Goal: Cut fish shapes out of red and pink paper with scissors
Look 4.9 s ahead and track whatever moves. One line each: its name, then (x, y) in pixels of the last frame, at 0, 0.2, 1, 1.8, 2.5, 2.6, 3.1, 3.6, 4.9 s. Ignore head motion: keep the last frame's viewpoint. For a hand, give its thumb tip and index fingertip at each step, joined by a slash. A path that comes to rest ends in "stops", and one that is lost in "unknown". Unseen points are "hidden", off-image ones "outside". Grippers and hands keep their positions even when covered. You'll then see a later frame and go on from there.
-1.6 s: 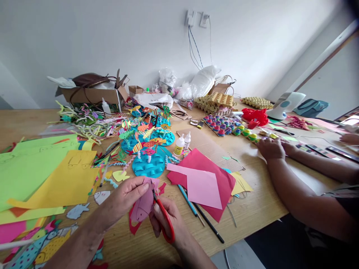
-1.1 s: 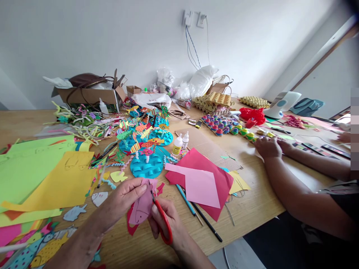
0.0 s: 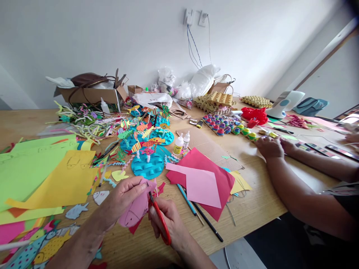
red-handled scissors: (159, 217) (159, 217) (158, 221) (159, 222) (160, 225) (161, 224) (159, 206) (155, 212) (160, 215)
pink paper fish cutout: (137, 206) (134, 208) (127, 214) (121, 218) (115, 220) (114, 218) (135, 174) (127, 180) (130, 180)
left hand: (150, 185)/(147, 195) (150, 185)/(144, 196) (148, 191)/(138, 200) (145, 199)/(133, 205) (139, 206)/(125, 208) (139, 205)/(125, 209) (140, 189)/(142, 192) (143, 180)/(141, 184) (145, 186)/(148, 184)
right hand: (150, 204)/(153, 221) (149, 206)/(153, 221) (147, 211)/(152, 227) (147, 219)/(159, 233) (151, 224)/(166, 229) (150, 224)/(166, 230) (151, 196)/(151, 212) (145, 201)/(147, 216) (147, 206)/(156, 221)

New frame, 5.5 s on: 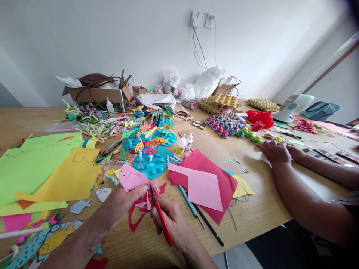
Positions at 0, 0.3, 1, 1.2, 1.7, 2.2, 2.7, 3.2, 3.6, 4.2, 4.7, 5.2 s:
pink paper fish cutout: (134, 178) (134, 178) (135, 177) (137, 176) (139, 174) (140, 174) (141, 175) stops
left hand: (149, 185)/(151, 183) (149, 185)/(152, 184) (147, 188)/(145, 194) (147, 189)/(143, 194) (149, 186)/(155, 179) (150, 186)/(157, 185) (151, 186)/(157, 189) (149, 186)/(155, 184) (149, 188)/(151, 190) (145, 187)/(139, 195) (145, 186)/(139, 195) (144, 182)/(137, 197)
right hand: (150, 207)/(157, 220) (150, 207)/(157, 221) (151, 211)/(162, 222) (151, 212)/(162, 223) (152, 213)/(158, 222) (153, 208)/(158, 221) (152, 208)/(159, 221) (153, 212)/(162, 222) (151, 211)/(162, 223) (153, 213)/(162, 224) (152, 212)/(164, 223) (146, 205)/(151, 220)

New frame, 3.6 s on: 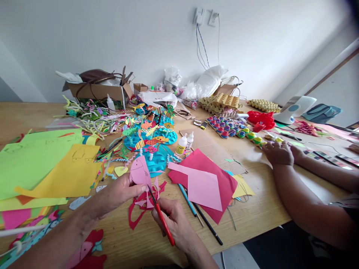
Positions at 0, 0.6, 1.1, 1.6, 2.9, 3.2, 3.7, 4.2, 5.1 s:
red-handled scissors: (161, 214) (160, 215) (161, 216) (158, 214) (149, 196) (149, 196) (151, 198) stops
pink paper fish cutout: (141, 173) (141, 174) (142, 175) (140, 175) (132, 156) (132, 158) (133, 160) stops
left hand: (150, 186)/(151, 188) (145, 185)/(140, 193) (146, 184)/(139, 193) (145, 181)/(138, 195) (136, 159)/(130, 172) (135, 160)/(128, 173) (138, 162)/(131, 176) (139, 162)/(132, 175) (141, 163)/(142, 167)
right hand: (152, 209)/(162, 221) (153, 211)/(162, 222) (153, 210)/(164, 221) (147, 203)/(151, 218) (140, 188)/(143, 199) (139, 190)/(142, 199) (140, 189)/(144, 200) (139, 187)/(145, 199) (142, 188)/(147, 200)

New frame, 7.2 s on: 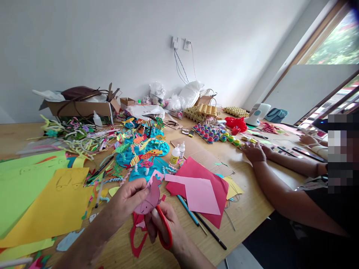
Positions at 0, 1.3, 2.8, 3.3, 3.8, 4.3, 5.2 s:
red-handled scissors: (162, 220) (163, 227) (171, 217) (161, 219) (166, 218) stops
pink paper fish cutout: (150, 196) (149, 203) (157, 190) (151, 188) (150, 194) stops
left hand: (151, 187)/(142, 200) (149, 193)/(139, 203) (149, 185)/(150, 191) (151, 181)/(147, 182) (154, 185)/(152, 191) stops
right hand: (154, 209)/(148, 227) (153, 213)/(151, 231) (159, 203)/(166, 220) (150, 206)/(155, 220) (155, 206)/(157, 222) (155, 206)/(162, 226) (152, 211)/(157, 226)

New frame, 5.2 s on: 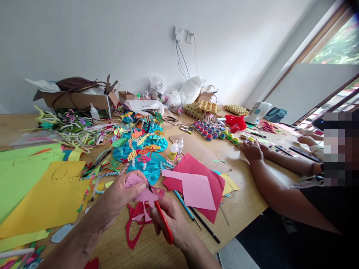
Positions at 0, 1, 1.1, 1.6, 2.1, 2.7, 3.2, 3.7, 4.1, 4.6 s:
left hand: (149, 185)/(147, 187) (150, 183)/(148, 186) (151, 183)/(149, 186) (148, 186)/(144, 191) (149, 181)/(151, 187) (150, 183)/(155, 182) (151, 184)/(153, 186) (148, 188)/(151, 191) (147, 185)/(153, 176) (148, 189)/(149, 194)

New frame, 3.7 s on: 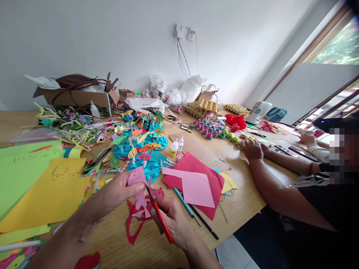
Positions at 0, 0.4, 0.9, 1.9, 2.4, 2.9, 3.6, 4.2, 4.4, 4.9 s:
pink paper fish cutout: (140, 188) (140, 186) (140, 188) (140, 186) (140, 188) (141, 187) (147, 192) stops
left hand: (149, 184)/(152, 187) (148, 181)/(154, 173) (148, 186)/(149, 190) (146, 182)/(151, 181) (148, 183)/(152, 183) (148, 179)/(145, 186) (152, 182)/(150, 188) (153, 182)/(149, 188) (153, 183)/(150, 189) (154, 183)/(153, 188)

